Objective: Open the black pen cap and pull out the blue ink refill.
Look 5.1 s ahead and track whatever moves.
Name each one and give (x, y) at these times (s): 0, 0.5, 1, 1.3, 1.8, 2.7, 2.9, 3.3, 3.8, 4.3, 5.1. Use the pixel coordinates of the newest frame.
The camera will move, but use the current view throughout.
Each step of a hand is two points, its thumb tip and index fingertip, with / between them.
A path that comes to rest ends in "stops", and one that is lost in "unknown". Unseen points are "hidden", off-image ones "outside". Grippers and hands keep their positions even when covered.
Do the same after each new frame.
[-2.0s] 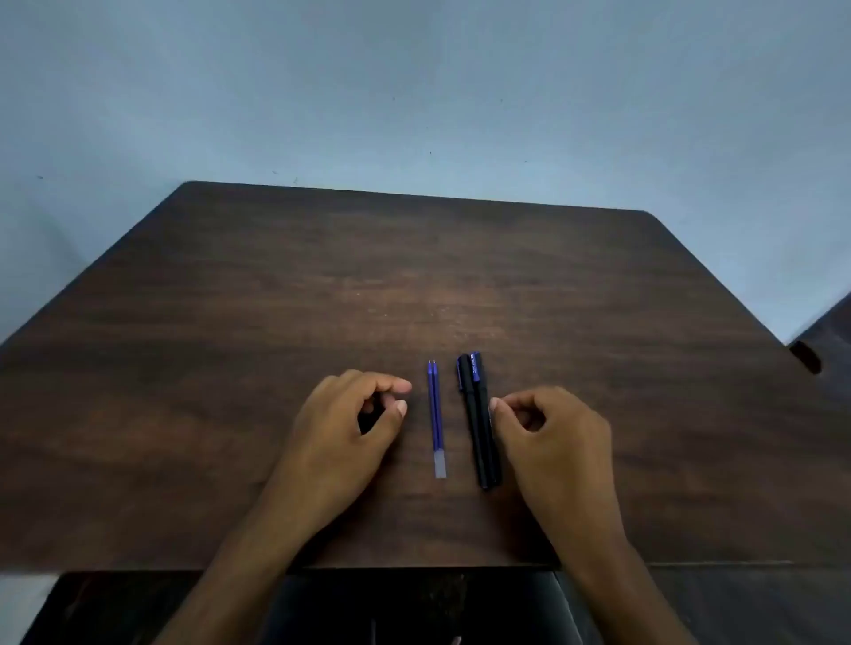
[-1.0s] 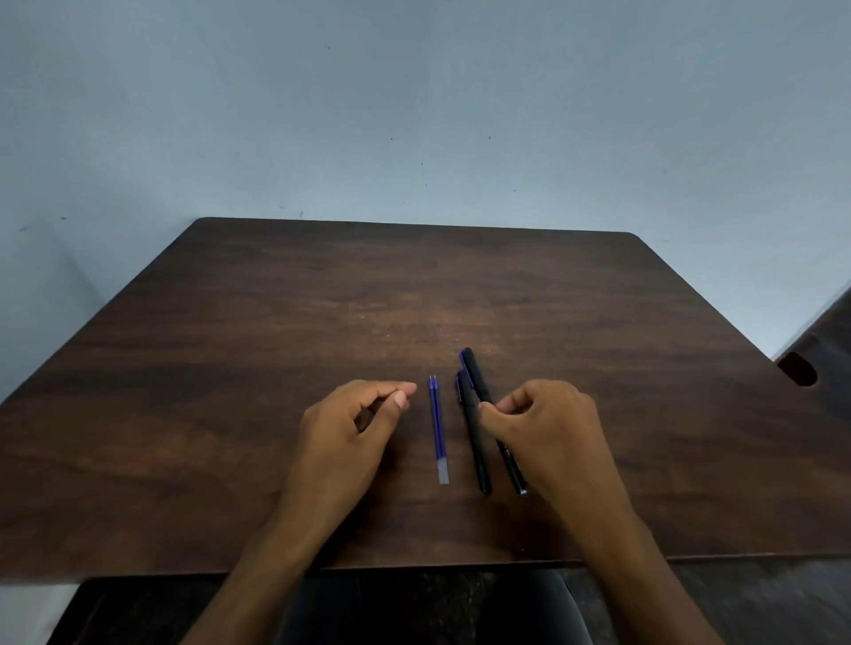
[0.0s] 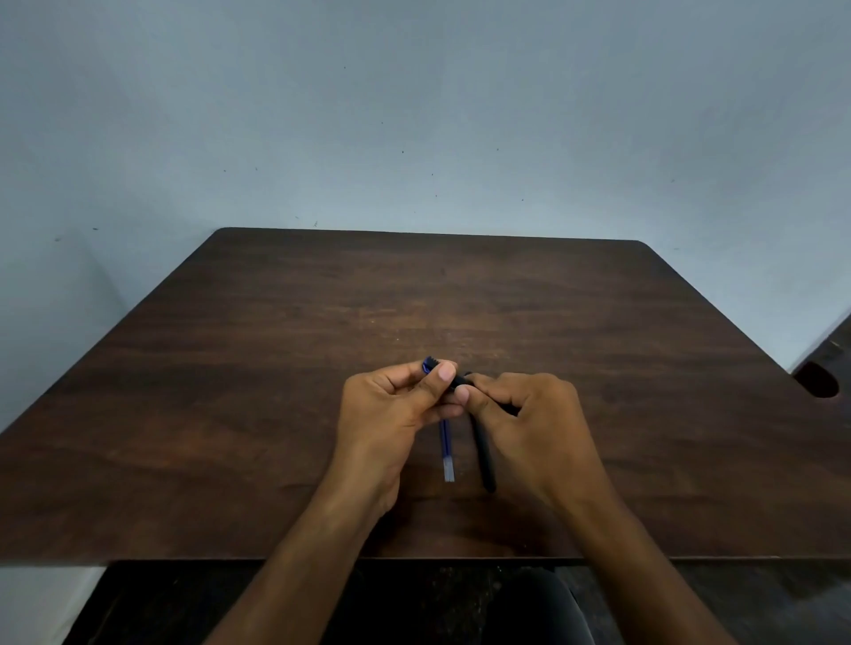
black pen barrel: (503, 406) (497, 407) (495, 406) (495, 405) (501, 406) (515, 410) (517, 408) (512, 412) (513, 420) (505, 412) (493, 408)
black pen cap with blue clip: (440, 371) (437, 371) (435, 371) (434, 366) (424, 363) (400, 391) (401, 392) (399, 393) (398, 393) hidden hidden
black pen grip with blue tip: hidden hidden hidden hidden (453, 381) (464, 381) (466, 380) (461, 383) (461, 391) (453, 380) (439, 368)
left hand: (451, 369)/(456, 368) (446, 366)/(455, 372) (442, 367)/(452, 371) (441, 363)/(449, 367) (429, 358)/(437, 359) (414, 379)/(399, 377) (417, 380)/(400, 378) (414, 382)/(397, 377) (406, 379)/(392, 374) (432, 376)/(425, 364) (440, 357)/(443, 360)
right hand: (463, 385)/(458, 396) (458, 382)/(451, 388) (453, 381)/(452, 371) (453, 381)/(454, 363) (475, 385)/(476, 425) (488, 390)/(494, 432) (492, 389)/(494, 430) (486, 392)/(489, 431) (487, 397)/(490, 441) (479, 390)/(480, 433) (457, 387)/(459, 420)

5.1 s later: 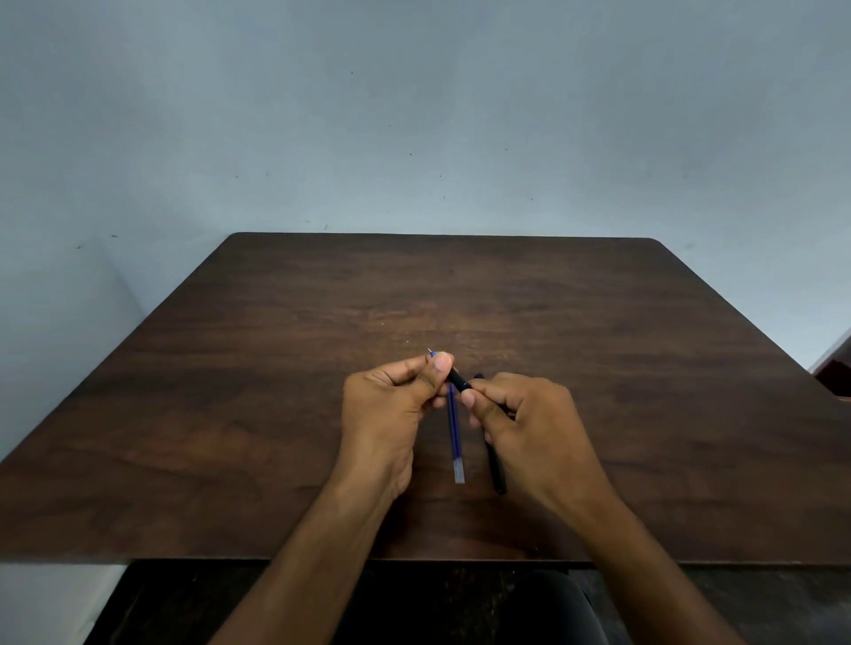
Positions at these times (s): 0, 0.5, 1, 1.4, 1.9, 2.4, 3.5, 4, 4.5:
black pen grip with blue tip: (448, 370) (448, 366) (449, 363) (442, 364) (444, 364) (448, 364) (420, 353) (405, 422) (406, 432)
left hand: (449, 359)/(453, 362) (449, 364)/(459, 350) (454, 365)/(468, 342) (465, 356)/(441, 372) (456, 368)/(456, 357) (448, 370)/(460, 345) (424, 340)/(420, 345) (427, 413)/(407, 423) (427, 425)/(401, 435)
right hand: (467, 389)/(469, 422) (470, 387)/(473, 419) (471, 386)/(467, 407) (464, 386)/(457, 400) (466, 388)/(457, 397) (470, 388)/(456, 380) (466, 388)/(462, 375) (473, 392)/(470, 381) (473, 393)/(468, 383)

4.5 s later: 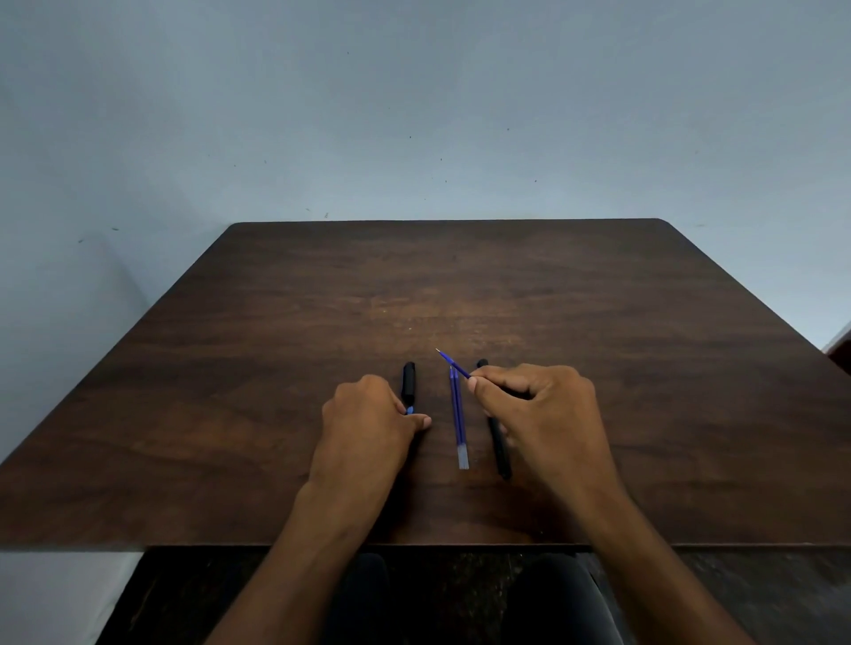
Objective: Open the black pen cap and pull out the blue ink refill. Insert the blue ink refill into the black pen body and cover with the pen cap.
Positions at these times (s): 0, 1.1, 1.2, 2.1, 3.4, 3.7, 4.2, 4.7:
black pen barrel: (516, 394) (513, 392) (514, 392) (506, 392) (466, 383) (448, 387) (472, 393) (470, 393)
blue ink refill: (456, 366) (452, 365) (453, 366) (446, 366) (498, 339) (524, 344) (612, 377) (593, 413)
left hand: (431, 411)/(405, 421) (438, 413)/(403, 419) (438, 413)/(405, 419) (432, 404)/(397, 419) (477, 399)/(467, 364) (466, 394)/(464, 368) (488, 400)/(486, 372) (488, 401)/(485, 372)
right hand: (477, 377)/(471, 367) (474, 376)/(466, 367) (474, 377)/(467, 367) (467, 378)/(460, 371) (485, 359)/(477, 360) (531, 340)/(519, 344) (606, 350)/(602, 367) (586, 390)/(587, 405)

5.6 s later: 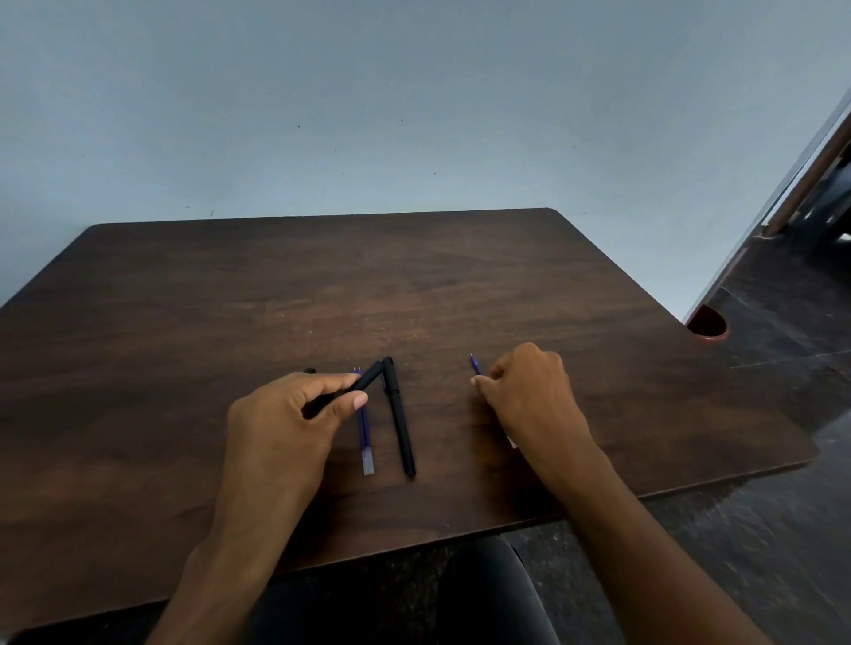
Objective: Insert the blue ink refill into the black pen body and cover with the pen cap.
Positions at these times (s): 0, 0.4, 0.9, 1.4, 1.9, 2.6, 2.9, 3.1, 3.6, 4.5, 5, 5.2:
black pen barrel: (343, 391) (293, 394) (282, 400) (283, 399) (273, 399) (280, 412) (279, 412) (283, 409) (283, 405) (277, 407) (240, 413) (205, 423)
blue ink refill: (366, 423) (366, 423) (361, 420) (365, 415) (372, 415) (360, 338) (363, 323) (359, 328) (335, 355) (316, 371) (278, 378) (255, 386)
left hand: (362, 395)/(358, 368) (313, 395)/(306, 368) (300, 402)/(294, 377) (303, 402)/(294, 378) (292, 402)/(286, 376) (294, 416)/(295, 391) (292, 416)/(293, 390) (297, 414)/(298, 387) (295, 409)/(297, 384) (287, 409)/(289, 385) (251, 415)/(254, 386) (216, 425)/(216, 397)
right hand: (474, 374)/(489, 385) (413, 366)/(414, 382) (355, 399)/(370, 403) (369, 395)/(378, 395) (365, 400)/(375, 392) (369, 324)/(371, 340) (377, 310)/(374, 328) (371, 317)/(364, 335) (345, 357)/(340, 370) (353, 344)/(351, 348) (308, 358)/(310, 358) (310, 385)/(299, 375)

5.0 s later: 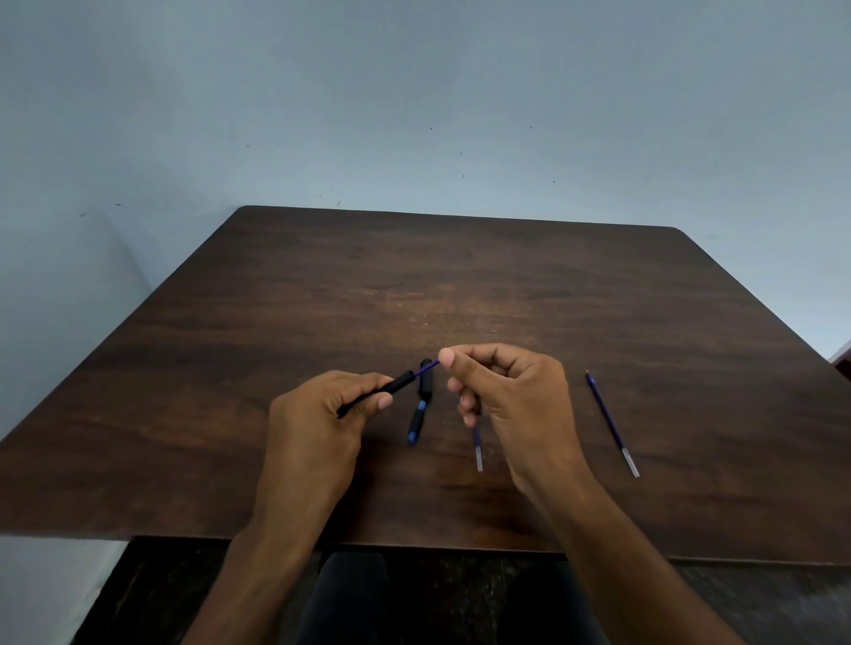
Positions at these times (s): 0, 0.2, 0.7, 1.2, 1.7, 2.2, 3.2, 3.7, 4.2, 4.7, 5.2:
black pen barrel: (376, 394) (344, 398) (346, 402) (355, 403) (359, 401) (359, 400) (355, 399) (363, 401) (374, 398) (380, 400) (381, 403)
black pen grip with blue tip: (416, 423) (416, 423) (409, 426) (470, 357) (464, 354) (466, 352) (466, 360) (465, 365) (456, 373) (440, 381) (436, 385)
blue ink refill: (424, 368) (396, 371) (398, 376) (406, 378) (410, 378) (411, 377) (409, 376) (415, 378) (419, 383) hidden hidden
left hand: (385, 398)/(391, 371) (353, 401)/(356, 375) (351, 406)/(355, 383) (361, 406)/(368, 383) (364, 405)/(370, 381) (364, 405)/(370, 381) (361, 403)/(367, 381) (367, 405)/(376, 381) (373, 400)/(387, 379) (378, 405)/(393, 386) (379, 409)/(391, 389)
right hand: (448, 353)/(448, 354) (440, 378)/(435, 368) (413, 417)/(386, 404) (462, 366)/(464, 343) (458, 360)/(450, 348) (462, 358)/(456, 345) (473, 358)/(461, 350) (468, 359)/(456, 358) (453, 371)/(443, 365) (436, 387)/(431, 375) (421, 380)/(429, 392)

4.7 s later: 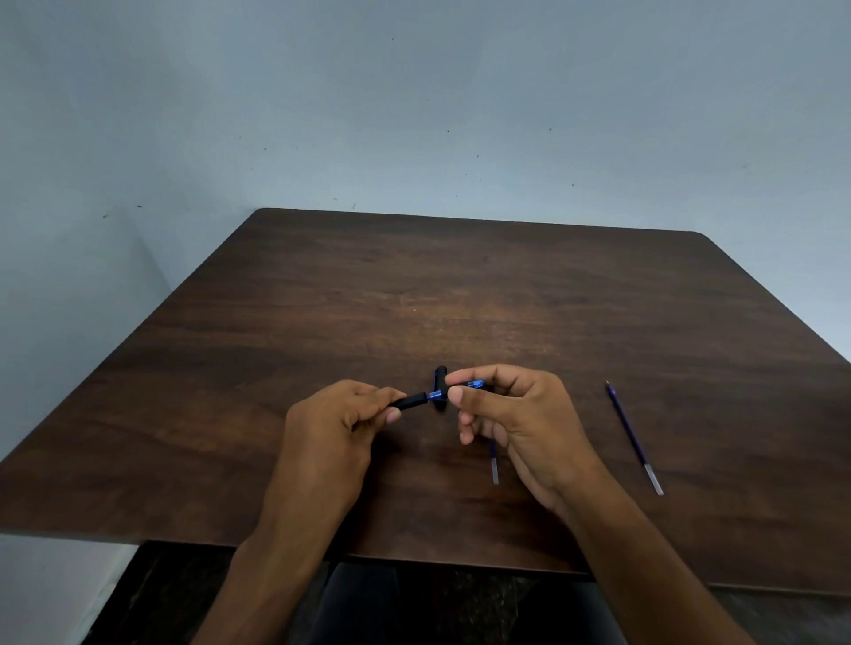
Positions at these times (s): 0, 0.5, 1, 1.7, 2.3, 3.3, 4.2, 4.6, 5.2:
black pen grip with blue tip: (456, 390) (452, 394) (444, 394) (447, 394) (441, 393) (440, 393) (446, 386) (447, 381) (440, 385)
right hand: (452, 395)/(447, 382) (438, 388)/(445, 400) (461, 387)/(464, 369) (459, 364)/(468, 408) (449, 389)/(448, 388) (450, 406)/(450, 374) (460, 397)/(455, 374) (461, 386)/(455, 366) (450, 385)/(448, 374)

